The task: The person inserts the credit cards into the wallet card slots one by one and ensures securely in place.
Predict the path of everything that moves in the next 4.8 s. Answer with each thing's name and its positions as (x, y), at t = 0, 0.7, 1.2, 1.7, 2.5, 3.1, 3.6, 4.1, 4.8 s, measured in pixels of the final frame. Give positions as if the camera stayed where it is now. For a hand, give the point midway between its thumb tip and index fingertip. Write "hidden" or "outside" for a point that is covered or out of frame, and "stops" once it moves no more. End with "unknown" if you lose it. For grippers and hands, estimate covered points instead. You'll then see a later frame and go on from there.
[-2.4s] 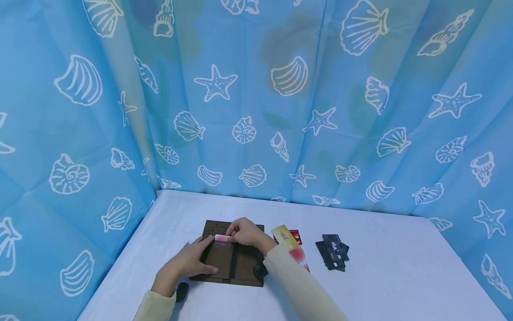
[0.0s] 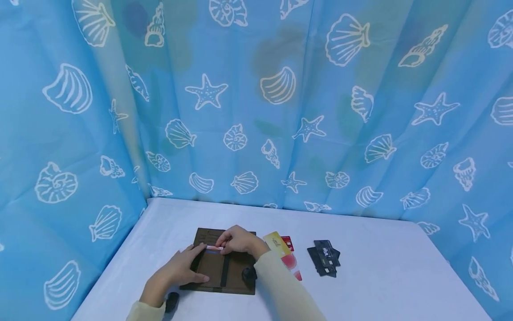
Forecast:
right hand: (224, 246) (220, 240) (232, 233) (245, 231) (267, 228) (274, 230) (275, 233) (277, 238) (276, 243)

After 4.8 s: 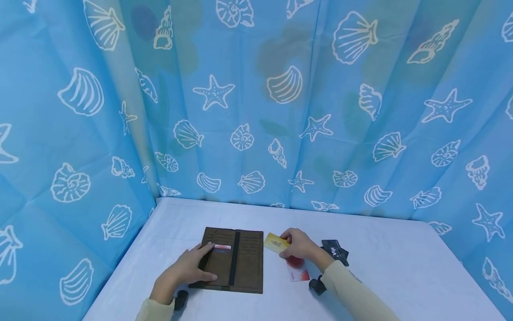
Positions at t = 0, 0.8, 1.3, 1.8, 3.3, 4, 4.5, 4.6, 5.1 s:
yellow-gold card: (278, 244) (283, 226) (281, 228) (280, 228) (265, 224) (257, 222) (255, 225) (254, 225) (250, 226)
right hand: (283, 243) (287, 228) (287, 221) (286, 217) (273, 213) (265, 211) (262, 213) stops

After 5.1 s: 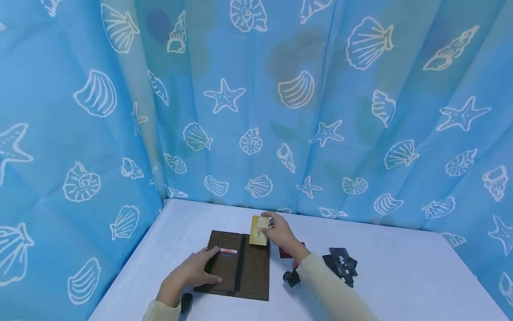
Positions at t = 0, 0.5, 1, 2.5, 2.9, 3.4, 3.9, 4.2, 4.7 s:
yellow-gold card: (259, 231) (258, 231) (250, 230) (236, 235) (232, 235) (232, 236) (231, 238) stops
right hand: (265, 219) (264, 219) (255, 217) (242, 224) (239, 224) (239, 228) (241, 231) (240, 232) (240, 235)

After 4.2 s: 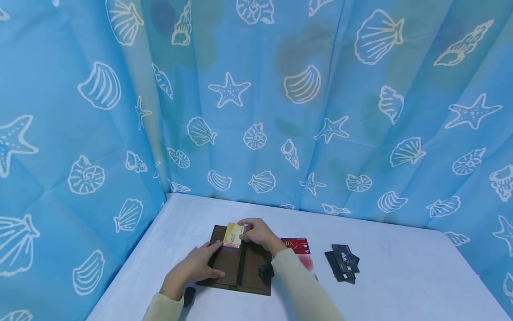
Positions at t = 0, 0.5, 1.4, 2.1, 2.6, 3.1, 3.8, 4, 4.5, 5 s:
right hand: (243, 228) (242, 231) (242, 234) (241, 236) (241, 237) (241, 239) (238, 239) stops

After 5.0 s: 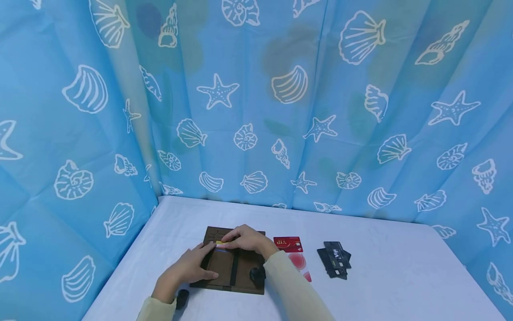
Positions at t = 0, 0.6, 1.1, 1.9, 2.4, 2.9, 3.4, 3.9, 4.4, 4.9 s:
right hand: (228, 241) (229, 239) (245, 230) (269, 227) (277, 229) (280, 229) (280, 230) (280, 235) (282, 239) (283, 241)

